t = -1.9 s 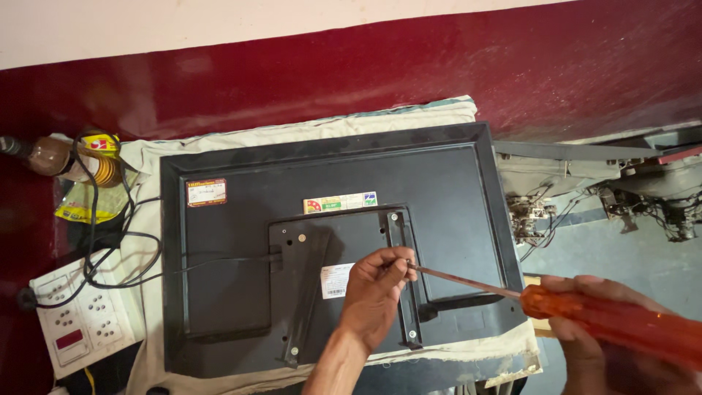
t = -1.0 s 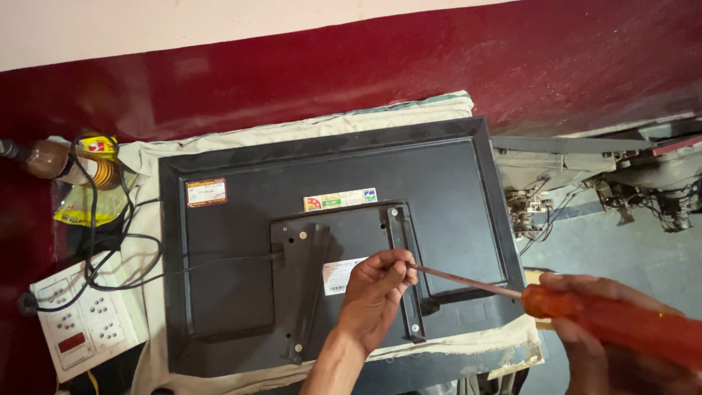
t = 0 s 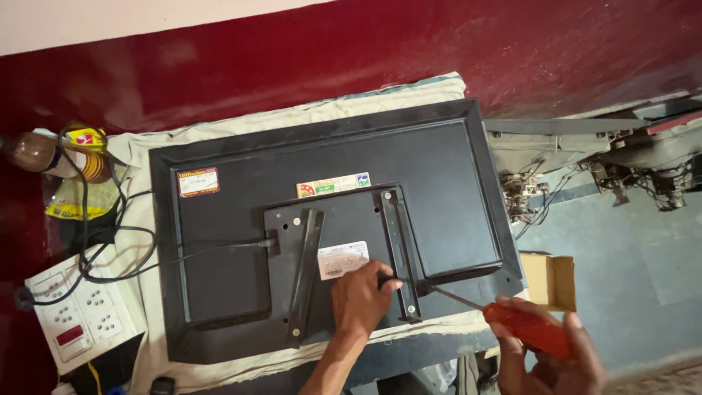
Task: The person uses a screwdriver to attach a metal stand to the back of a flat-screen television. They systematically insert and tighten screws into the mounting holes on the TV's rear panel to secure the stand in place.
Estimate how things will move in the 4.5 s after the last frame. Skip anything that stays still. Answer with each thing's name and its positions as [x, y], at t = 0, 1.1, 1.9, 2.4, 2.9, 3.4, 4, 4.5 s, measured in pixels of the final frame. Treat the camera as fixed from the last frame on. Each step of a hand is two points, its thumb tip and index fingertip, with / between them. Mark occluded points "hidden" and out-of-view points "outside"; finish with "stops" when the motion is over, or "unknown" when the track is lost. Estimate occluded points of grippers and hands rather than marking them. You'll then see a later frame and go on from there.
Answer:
orange-handled screwdriver: [505, 318] [479, 311] [466, 313] [462, 316] stops
left hand: [400, 283]/[387, 275] [398, 281]/[389, 280] [411, 300]/[416, 281] [417, 315]/[418, 285] stops
right hand: [512, 328]/[572, 311] [481, 322]/[523, 298] [460, 307]/[484, 288] [452, 309]/[474, 283] [453, 310]/[475, 283] [447, 314]/[478, 279] [465, 318]/[491, 282] [457, 320]/[479, 281]

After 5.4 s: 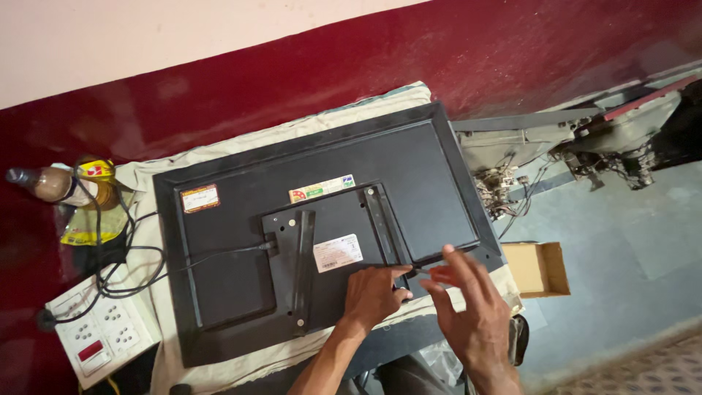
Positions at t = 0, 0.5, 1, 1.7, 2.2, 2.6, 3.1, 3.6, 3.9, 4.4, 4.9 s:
orange-handled screwdriver: [440, 274] [440, 276] [439, 277] [439, 275] [440, 277] [442, 283] [513, 305] [505, 318] [507, 326] [538, 325] [527, 309]
left hand: [408, 295]/[408, 269] [408, 294]/[407, 269] [408, 295]/[407, 269] [410, 294]/[409, 267] [401, 266]/[397, 251] [357, 243]/[388, 235] [383, 248]/[398, 228] [375, 238]/[407, 224] [377, 237]/[406, 220] [382, 242]/[411, 224] [391, 254]/[400, 250]
right hand: [428, 285]/[448, 246] [429, 283]/[449, 247] [433, 282]/[448, 253] [440, 278]/[448, 254] [442, 282]/[449, 263] [445, 286]/[455, 267] [533, 317]/[590, 312] [521, 316]/[536, 310] [595, 330]/[525, 310] [654, 334]/[561, 312] [559, 312]/[574, 307]

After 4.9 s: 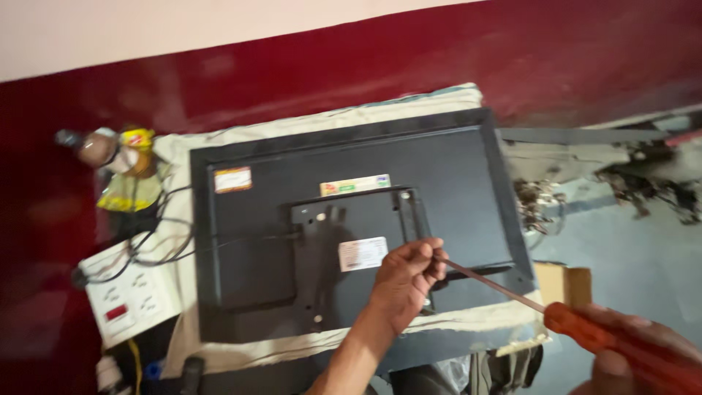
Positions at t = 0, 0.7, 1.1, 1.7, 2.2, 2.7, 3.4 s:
orange-handled screwdriver: [570, 323] [492, 289] [479, 332] [483, 368] [491, 378] [495, 362] [477, 361]
small dark screw: [440, 258] [384, 269] [365, 312] [363, 330] [365, 328] [385, 325] [362, 319]
left hand: [429, 249]/[437, 246] [362, 288]/[369, 281] [350, 321]/[359, 321] [327, 332]/[345, 320] [340, 328]/[360, 322] [325, 316]/[347, 308] [282, 310]/[322, 294]
right hand: [609, 331]/[625, 328] [513, 274]/[491, 276] [495, 301]/[477, 305] [499, 340]/[479, 344] [509, 350]/[487, 354] [494, 336]/[476, 345] [499, 333]/[481, 339]

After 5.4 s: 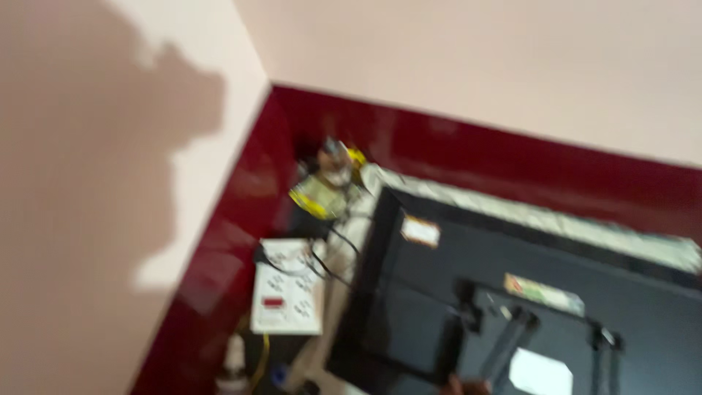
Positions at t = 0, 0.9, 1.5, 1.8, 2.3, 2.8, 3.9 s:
small dark screw: hidden outside outside hidden hidden hidden [463, 394]
left hand: [448, 368]/[471, 372] outside outside outside outside outside/[444, 388] outside/[453, 390]
right hand: [500, 169]/[493, 176] outside outside unknown

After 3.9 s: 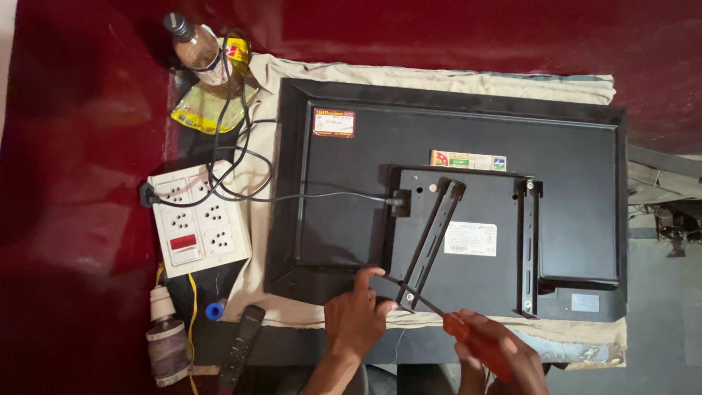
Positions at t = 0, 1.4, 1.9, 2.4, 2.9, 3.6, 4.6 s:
orange-handled screwdriver: [456, 326] [426, 309] [436, 324] [434, 348] [438, 359] [441, 354] [436, 346]
left hand: [392, 301]/[377, 272] [390, 303]/[390, 277] [383, 292]/[385, 271] [360, 299]/[381, 286] [357, 305]/[384, 293] [370, 311]/[389, 285] [352, 293]/[389, 275]
right hand: [493, 336]/[492, 320] [421, 326]/[446, 295] [430, 330]/[456, 292] [432, 350]/[455, 319] [434, 354]/[459, 322] [435, 355]/[463, 322] [424, 346]/[451, 310]

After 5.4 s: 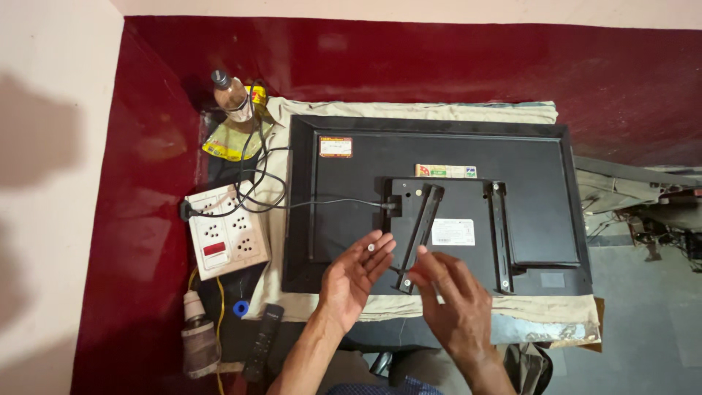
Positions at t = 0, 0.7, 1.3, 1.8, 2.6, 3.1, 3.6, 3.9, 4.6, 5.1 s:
orange-handled screwdriver: [420, 273] [422, 275] [422, 277] [421, 277] [550, 304] [574, 302] [596, 315] [607, 337] outside outside
small dark screw: hidden hidden hidden hidden hidden [441, 243] [473, 243] [488, 256] [544, 315] [597, 330]
silver screw: [371, 247] hidden hidden hidden [389, 249] [424, 248] [449, 246] hidden hidden hidden
left hand: [360, 247]/[378, 234] [368, 254]/[377, 253] [386, 277]/[383, 257] [387, 280]/[381, 259] [370, 224]/[400, 216] [412, 219]/[441, 215] [447, 224]/[467, 219] [477, 251]/[480, 244] [538, 306]/[538, 309] [581, 305]/[590, 319]
right hand: [410, 277]/[424, 239] [412, 288]/[425, 255] [414, 284]/[429, 254] [414, 282]/[425, 257] [555, 303]/[601, 291] [579, 300]/[648, 298] [621, 324]/[629, 310] outside/[643, 341] outside outside

